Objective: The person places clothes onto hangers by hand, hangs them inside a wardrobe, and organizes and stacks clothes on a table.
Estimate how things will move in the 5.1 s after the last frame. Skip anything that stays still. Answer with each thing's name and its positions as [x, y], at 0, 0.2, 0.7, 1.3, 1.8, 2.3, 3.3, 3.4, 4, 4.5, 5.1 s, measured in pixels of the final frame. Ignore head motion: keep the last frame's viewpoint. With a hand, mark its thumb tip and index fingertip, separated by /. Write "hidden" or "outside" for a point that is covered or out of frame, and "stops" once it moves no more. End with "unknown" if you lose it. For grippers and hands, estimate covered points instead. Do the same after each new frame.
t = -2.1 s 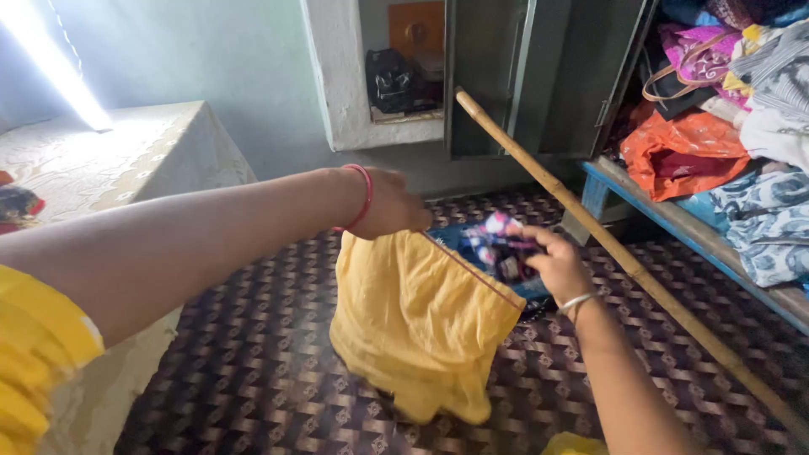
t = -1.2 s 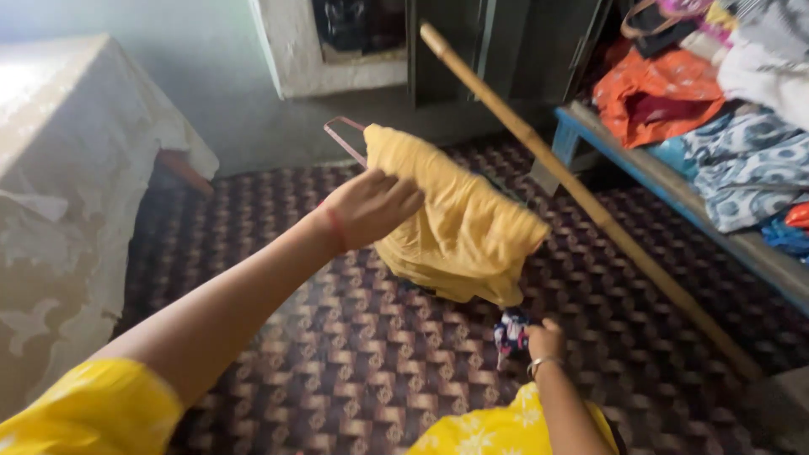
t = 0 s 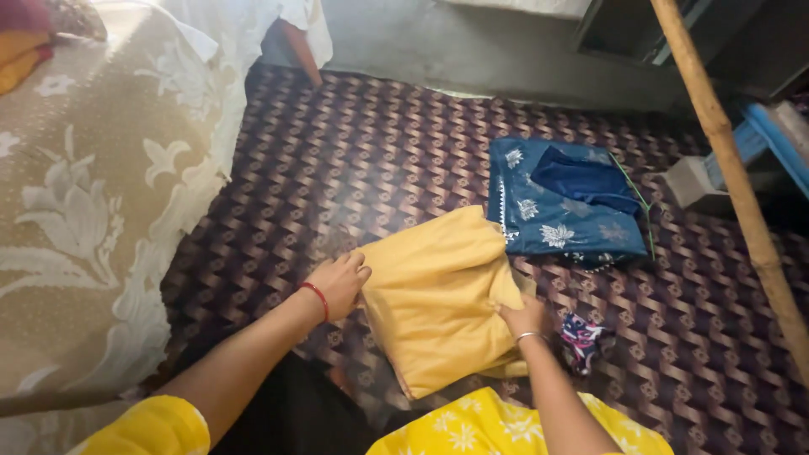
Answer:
yellow sari with black border: [440, 301] [441, 299] [442, 296] [451, 306] [446, 306] [448, 290] [436, 307] [439, 308] [430, 301] [446, 305] [406, 292]
pink wire hanger: [367, 310] [390, 298] [405, 296] [420, 297] [417, 295] [408, 300] [423, 295] [428, 298] [431, 283] [477, 254] [530, 280]
left hand: [360, 300]/[364, 277] [377, 292]/[376, 269] [409, 294]/[404, 277] [410, 269]/[411, 267] [414, 272]/[411, 270] [398, 275]/[403, 263] [406, 292]/[392, 274] [403, 293]/[391, 276] [370, 273]/[376, 266] [439, 272]/[430, 254] [326, 247]/[302, 230]
right hand: [494, 306]/[518, 293] [459, 294]/[475, 274] [474, 286]/[487, 271] [483, 286]/[505, 266] [476, 286]/[474, 266] [417, 309]/[407, 290] [431, 269]/[423, 284] [439, 266]/[430, 283] [418, 257]/[419, 266] [483, 258]/[482, 263] [535, 255]/[528, 258]

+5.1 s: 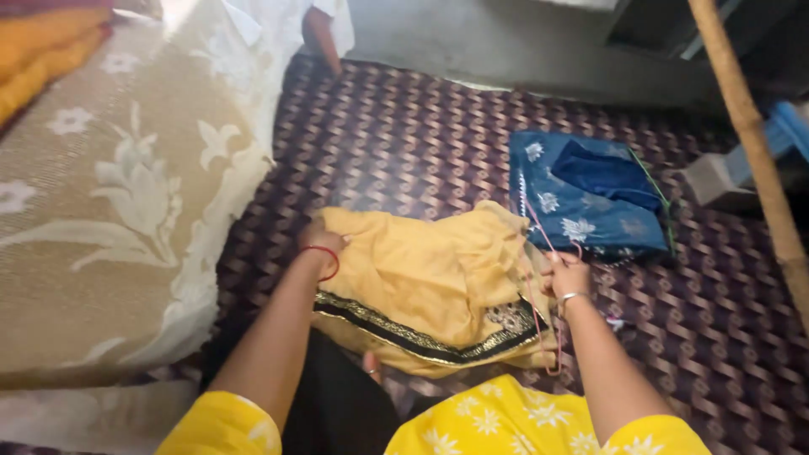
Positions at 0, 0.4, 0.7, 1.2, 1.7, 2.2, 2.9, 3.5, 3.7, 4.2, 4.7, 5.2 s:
yellow sari with black border: [423, 284] [437, 276] [458, 273] [495, 190] [533, 135] [541, 153] [495, 218] [464, 275] [466, 270] [459, 261] [456, 250] [446, 260]
pink wire hanger: [546, 278] [561, 301] [551, 289] stops
left hand: [348, 237]/[324, 220] [409, 214]/[413, 190] [466, 214]/[485, 186] [463, 137]/[459, 119] outside outside [525, 39]/[520, 13] [428, 279]/[403, 246] [416, 281]/[391, 268] [402, 275]/[396, 277] [459, 283]/[454, 299] [439, 304]/[428, 294]
right hand: [552, 254]/[545, 256] [554, 288]/[601, 264] [504, 231]/[482, 163] [615, 92]/[606, 56] outside outside [646, 71]/[657, 38] [512, 292]/[543, 281] [520, 302]/[534, 316] [523, 312]/[529, 303] [470, 312]/[465, 304] [522, 357]/[534, 343]

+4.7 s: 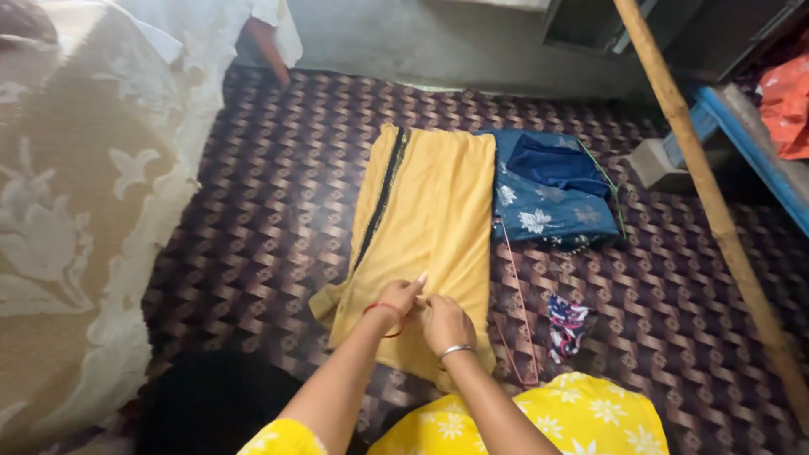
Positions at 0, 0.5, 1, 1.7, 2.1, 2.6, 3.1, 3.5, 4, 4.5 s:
small navy, pink and white patterned cloth: [568, 326] [568, 326] [568, 315] [429, 256] [457, 172] [461, 115] [467, 111] [501, 203] [443, 295] [488, 306]
left hand: [424, 280]/[421, 296] [405, 303]/[393, 294] [436, 365]/[444, 329] [447, 307]/[433, 268] [450, 267]/[431, 236] [441, 276]/[427, 234] [438, 274]/[424, 238] [422, 281]/[411, 244] [382, 288]/[349, 255] [368, 289]/[339, 273]
right hand: [433, 308]/[429, 300] [494, 348]/[504, 332] [531, 336]/[557, 310] [455, 278]/[450, 271] [464, 215]/[464, 210] [454, 153]/[452, 155] [466, 153]/[466, 144] [518, 225]/[502, 204] [479, 312]/[445, 297] [517, 313]/[495, 298]

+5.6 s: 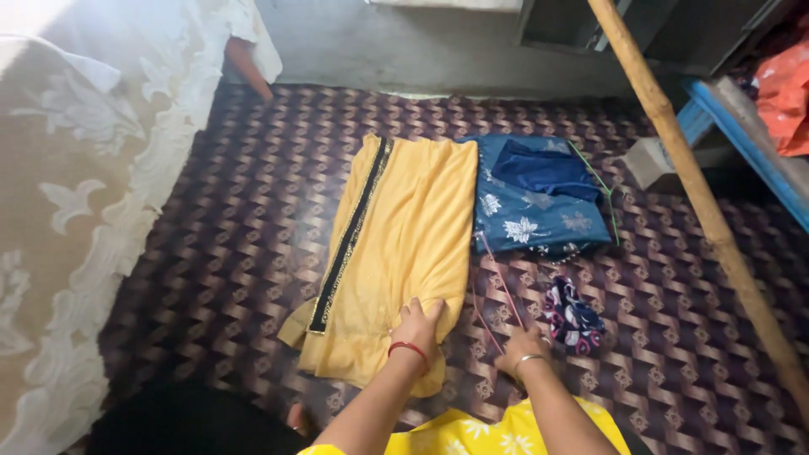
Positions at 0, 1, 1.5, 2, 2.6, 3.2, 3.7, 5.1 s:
yellow sari with black border: [398, 259] [398, 259] [398, 259] [413, 275] [409, 289] [387, 331] [394, 331] [448, 270]
pink wire hanger: [503, 301] [430, 242] [450, 191] [451, 189] [427, 210] [418, 262] [395, 262] [467, 176]
left hand: [436, 353]/[441, 303] [412, 284]/[410, 271] [439, 207]/[444, 197] [444, 208]/[434, 186] [446, 236]/[452, 231] [413, 379]/[420, 364] [394, 374]/[385, 355] [387, 233]/[395, 222]
right hand: [499, 362]/[518, 334] [467, 284]/[459, 272] [479, 197]/[482, 195] [477, 191]/[482, 190] [464, 221]/[463, 222] [455, 258]/[459, 255] [442, 255]/[446, 254] [532, 193]/[541, 194]

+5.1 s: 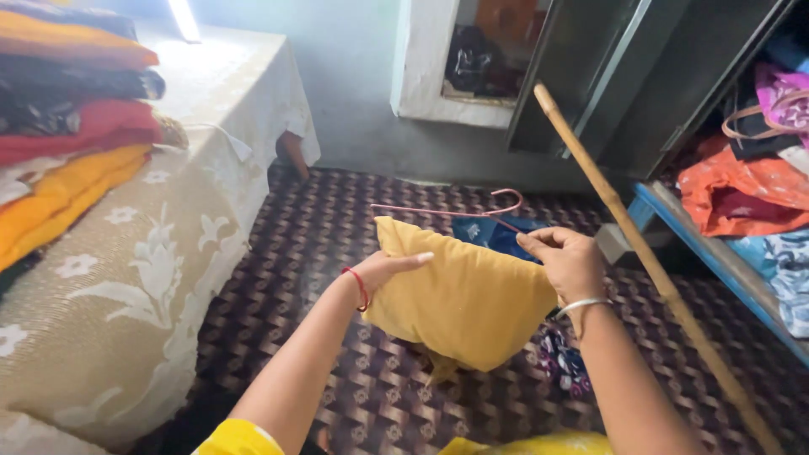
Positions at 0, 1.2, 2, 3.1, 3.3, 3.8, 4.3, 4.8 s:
yellow sari with black border: [461, 297] [439, 306] [468, 256] [455, 284] [455, 289] [452, 296] [439, 274] [441, 266]
pink wire hanger: [483, 222] [460, 231] [438, 174] [471, 191] [475, 191] [477, 199] [489, 190] [488, 160]
left hand: [428, 258]/[429, 256] [462, 220]/[438, 231] [447, 170]/[441, 167] [421, 183]/[387, 164] [424, 204]/[395, 181] [435, 214]/[421, 219] [437, 186]/[407, 177] [393, 192]/[400, 192]
right hand: [520, 238]/[526, 240] [490, 294]/[503, 295] [524, 193]/[514, 182] [488, 202]/[481, 210] [497, 206]/[489, 215] [496, 211]/[488, 215] [506, 201]/[505, 191] [511, 174]/[510, 163]

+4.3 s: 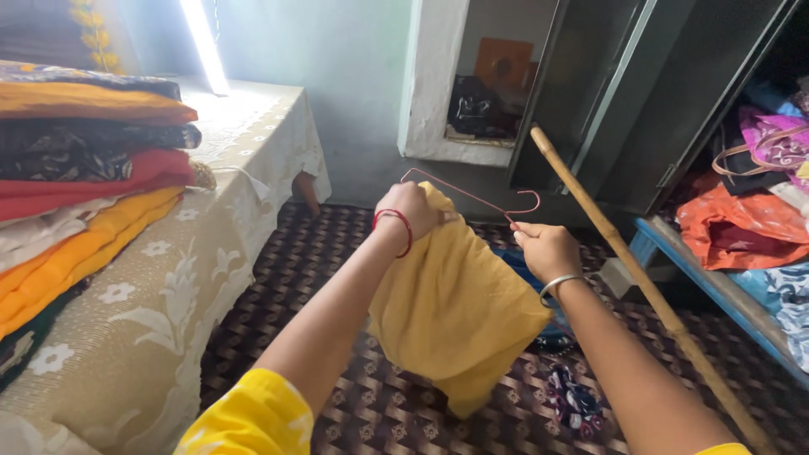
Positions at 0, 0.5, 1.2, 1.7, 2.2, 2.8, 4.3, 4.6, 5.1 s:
yellow sari with black border: [453, 301] [454, 293] [462, 306] [450, 290] [493, 301] [493, 297] [508, 283] [539, 251] [552, 258]
pink wire hanger: [499, 221] [499, 194] [490, 208] [477, 201] [509, 199] [530, 156] [543, 139] [599, 92] [629, 52]
left hand: [451, 218]/[422, 208] [411, 223]/[416, 222] [394, 210]/[389, 216] [522, 312]/[498, 285] [496, 296]/[481, 270] [449, 183]/[441, 173] [445, 142]/[429, 117] [512, 100]/[480, 119] [560, 59]/[508, 88]
right hand: [516, 232]/[515, 223] [521, 207]/[519, 196] [509, 221]/[504, 214] [497, 212]/[493, 214] [518, 209]/[515, 210] [569, 166]/[564, 159] [590, 150]/[584, 149] [633, 103]/[627, 106] [731, 97]/[763, 105]

